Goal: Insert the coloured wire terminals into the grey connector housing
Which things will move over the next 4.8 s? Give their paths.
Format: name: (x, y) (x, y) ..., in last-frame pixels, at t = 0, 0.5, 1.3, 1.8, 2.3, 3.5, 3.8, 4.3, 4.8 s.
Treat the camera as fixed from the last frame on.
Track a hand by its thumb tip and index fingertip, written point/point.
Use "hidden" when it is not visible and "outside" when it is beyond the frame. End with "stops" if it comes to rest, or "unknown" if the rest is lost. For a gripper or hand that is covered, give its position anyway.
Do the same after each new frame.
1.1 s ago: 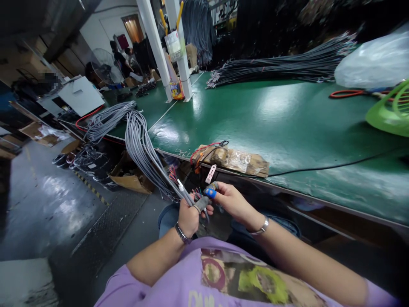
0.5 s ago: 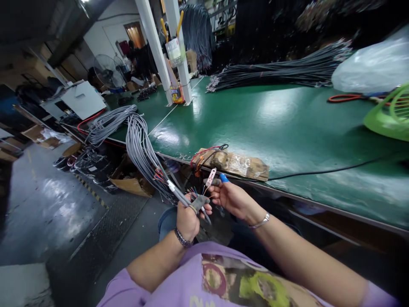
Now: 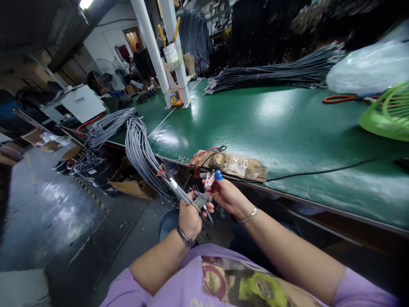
grey cables with coloured wire ends: (183, 195) (183, 197) (181, 199) (183, 194) (187, 195) (186, 193) (185, 193) (188, 202) (216, 222)
left hand: (207, 194)/(206, 198) (207, 196)/(207, 201) (205, 197)/(206, 203) (206, 192)/(207, 197) (210, 194)/(209, 199) (205, 191)/(204, 196) (205, 192)/(204, 197) (208, 204)/(206, 199) (216, 233)/(219, 224)
right hand: (215, 171)/(206, 181) (219, 171)/(210, 184) (214, 180)/(213, 187) (216, 172)/(206, 184) (217, 170)/(207, 182) (214, 172)/(209, 179) (216, 172)/(208, 180) (219, 188)/(215, 192) (219, 232)/(218, 223)

